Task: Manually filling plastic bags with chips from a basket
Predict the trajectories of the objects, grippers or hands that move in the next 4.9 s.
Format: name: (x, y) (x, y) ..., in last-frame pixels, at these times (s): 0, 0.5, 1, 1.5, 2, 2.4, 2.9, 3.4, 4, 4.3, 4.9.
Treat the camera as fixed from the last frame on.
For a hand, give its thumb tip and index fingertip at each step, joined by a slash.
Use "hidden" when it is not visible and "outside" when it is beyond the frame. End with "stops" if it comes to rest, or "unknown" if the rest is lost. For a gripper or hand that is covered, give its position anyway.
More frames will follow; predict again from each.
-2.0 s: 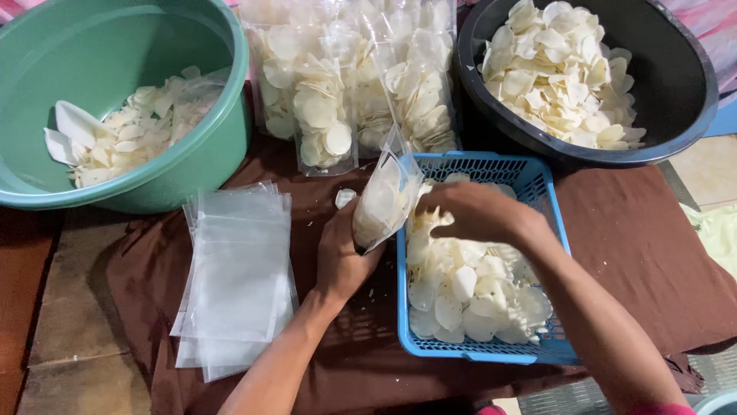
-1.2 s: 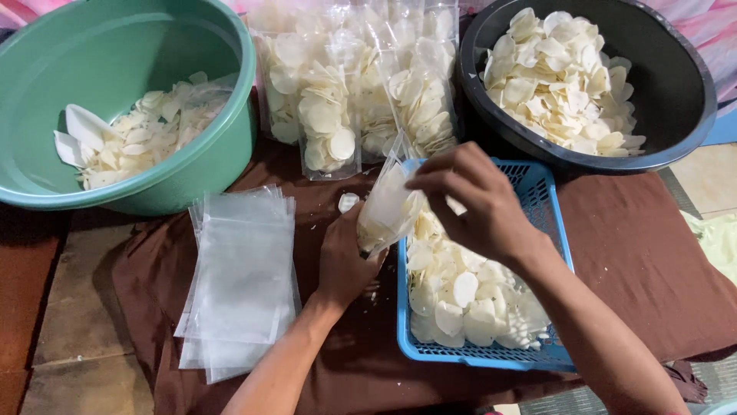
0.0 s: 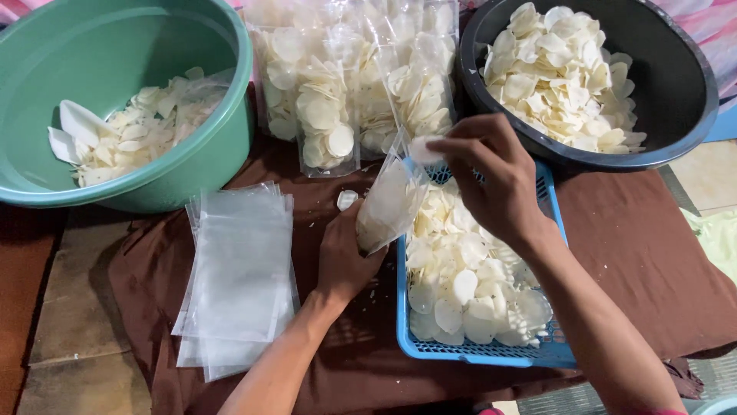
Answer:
round white chip: (425, 149) (402, 186) hidden hidden hidden hidden hidden hidden hidden hidden hidden
right hand: (449, 151)/(427, 144) (444, 177)/(415, 184) (423, 212)/(405, 190) (462, 171)/(423, 161) (430, 215)/(441, 208) (441, 196)/(442, 191) (434, 178)/(430, 176) (432, 180)/(423, 183) (428, 184)/(429, 190) (424, 190)/(424, 199) (422, 212)/(433, 229)

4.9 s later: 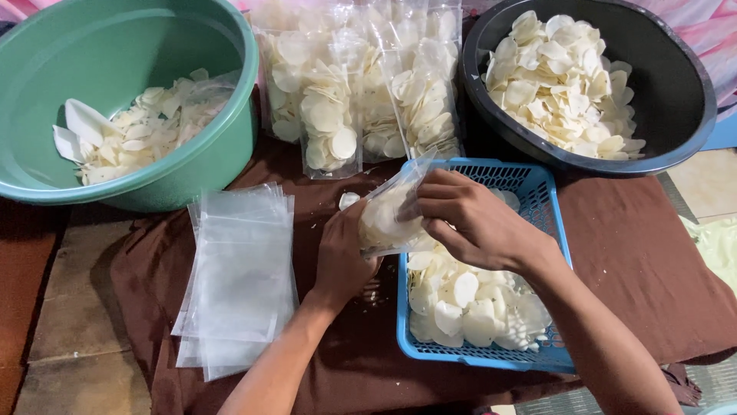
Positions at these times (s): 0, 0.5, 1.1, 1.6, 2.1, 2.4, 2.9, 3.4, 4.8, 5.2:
clear plastic bag of chips: (394, 211) (386, 201) (390, 204) (396, 202) (396, 210) (395, 211) (390, 204) (382, 198) (396, 213) (387, 204)
round white chip: hidden hidden (442, 154) (417, 181) hidden hidden hidden hidden hidden hidden
right hand: (422, 212)/(432, 230) (454, 175)/(445, 171) (457, 150)/(454, 135) (437, 183)/(443, 174) (414, 208)/(411, 210) (413, 203)/(408, 204) (443, 161)/(432, 155) (422, 248)/(428, 235) (433, 206)/(437, 206) (458, 140)/(455, 161)

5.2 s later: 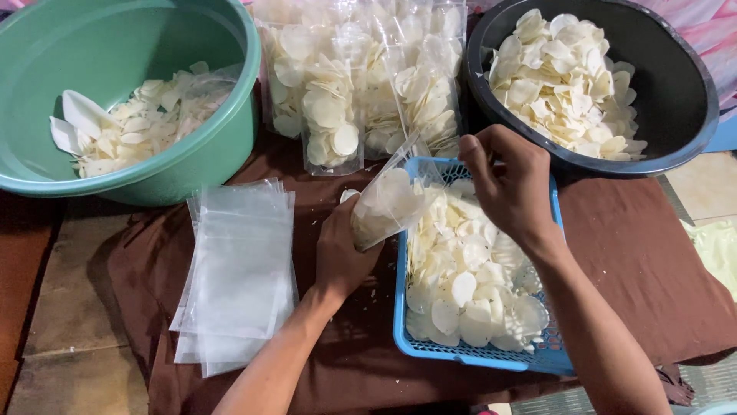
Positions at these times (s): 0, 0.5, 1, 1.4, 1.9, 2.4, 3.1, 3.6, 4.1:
clear plastic bag of chips: (389, 201) (391, 199) (395, 200) (396, 203) (403, 210) (402, 208) (384, 200) (387, 199) (395, 207)
right hand: (465, 136)/(460, 157) (465, 254)/(460, 240) (443, 193)/(452, 196) (459, 150)/(467, 135) (438, 184)/(442, 182) (427, 197)/(423, 195) (462, 244)/(452, 224) (450, 288)/(462, 263) (481, 139)/(476, 128)

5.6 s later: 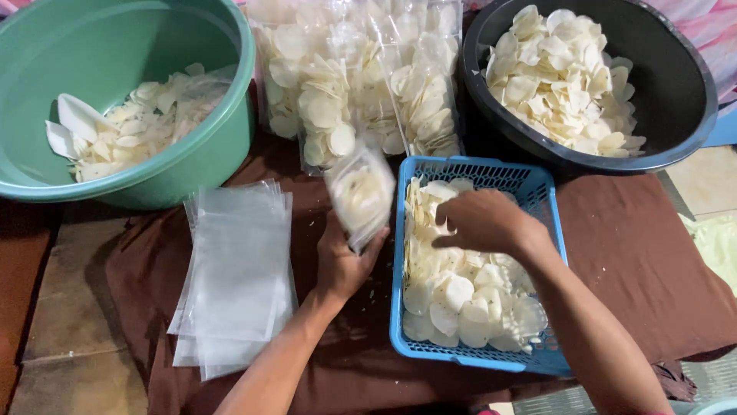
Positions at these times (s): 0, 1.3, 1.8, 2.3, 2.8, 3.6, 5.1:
clear plastic bag of chips: (360, 194) (387, 200) (387, 200) (382, 194) (387, 196) (396, 198) (394, 199)
round white chip: hidden hidden hidden hidden (446, 130) (416, 194) hidden
left hand: (392, 230)/(357, 207) (385, 240)/(361, 198) (383, 241)/(361, 198) (393, 232)/(362, 198) (392, 239)/(360, 198) (382, 242)/(362, 197) (384, 239)/(363, 198)
right hand: (433, 238)/(445, 228) (436, 173)/(432, 167) (444, 179)/(429, 179) (414, 225)/(419, 223) (455, 143)/(460, 147) (432, 188)/(435, 199) (442, 170)/(433, 172)

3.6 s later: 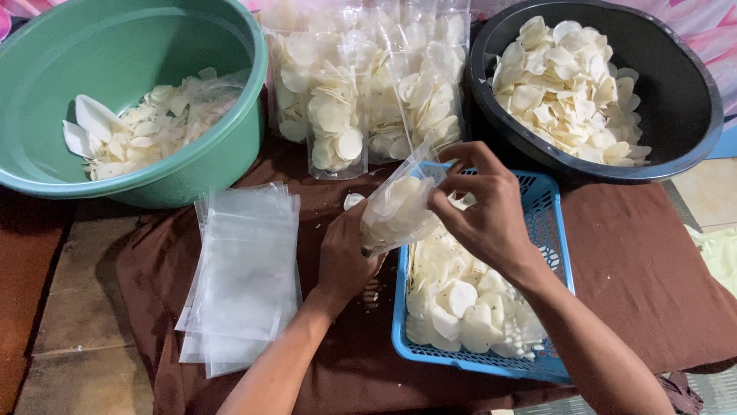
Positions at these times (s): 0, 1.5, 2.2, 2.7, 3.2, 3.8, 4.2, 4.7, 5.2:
clear plastic bag of chips: (401, 204) (399, 205) (405, 213) (403, 213) (344, 197) (379, 188) (387, 142) (388, 151) (388, 151)
empty clear plastic bag: (244, 266) (244, 266) (244, 266) (244, 266) (244, 266) (244, 266) (244, 266) (244, 266) (349, 225)
left hand: (386, 246)/(367, 201) (388, 244)/(368, 202) (377, 248)/(366, 205) (379, 248)/(368, 206) (388, 233)/(359, 205) (394, 230)/(351, 191) (380, 233)/(343, 200) (347, 225)/(312, 195) (349, 271)/(361, 250)
right hand: (435, 194)/(438, 204) (444, 176)/(436, 177) (438, 200)/(421, 191) (443, 207)/(419, 192) (449, 160)/(437, 132) (384, 204)/(405, 158) (376, 145)/(431, 105) (382, 199)/(405, 146) (401, 215)/(391, 215)

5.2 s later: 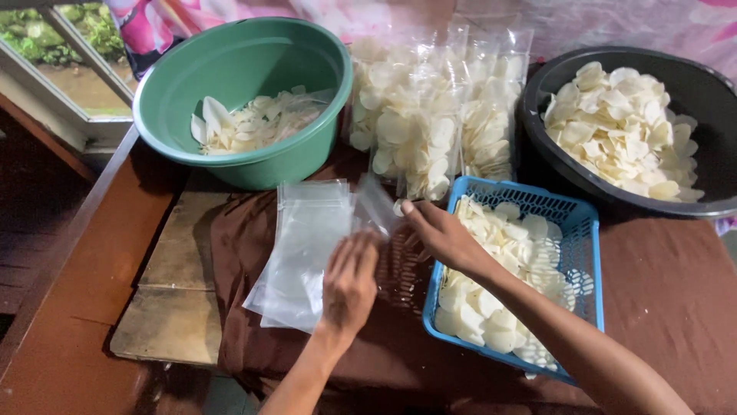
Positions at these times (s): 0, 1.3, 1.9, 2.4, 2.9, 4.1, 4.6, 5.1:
empty clear plastic bag: (371, 213) (400, 238) (410, 221) (498, 278) (506, 297) (379, 207) (385, 206) (385, 204)
small heap of white chips: (495, 277) (495, 277) (495, 277) (495, 277) (495, 277) (460, 261) (474, 256) (481, 256)
left hand: (369, 252)/(379, 236) (405, 278)/(409, 301) (474, 300)/(465, 299) (513, 366)/(502, 369) (418, 236)/(470, 234) (391, 232)/(360, 200) stops
right hand: (412, 207)/(407, 213) (465, 303)/(458, 291) (481, 290)/(465, 271) (461, 246)/(471, 207) (426, 271)/(407, 249) (462, 252)/(455, 202) (453, 250)/(447, 192) (523, 347)/(520, 302)

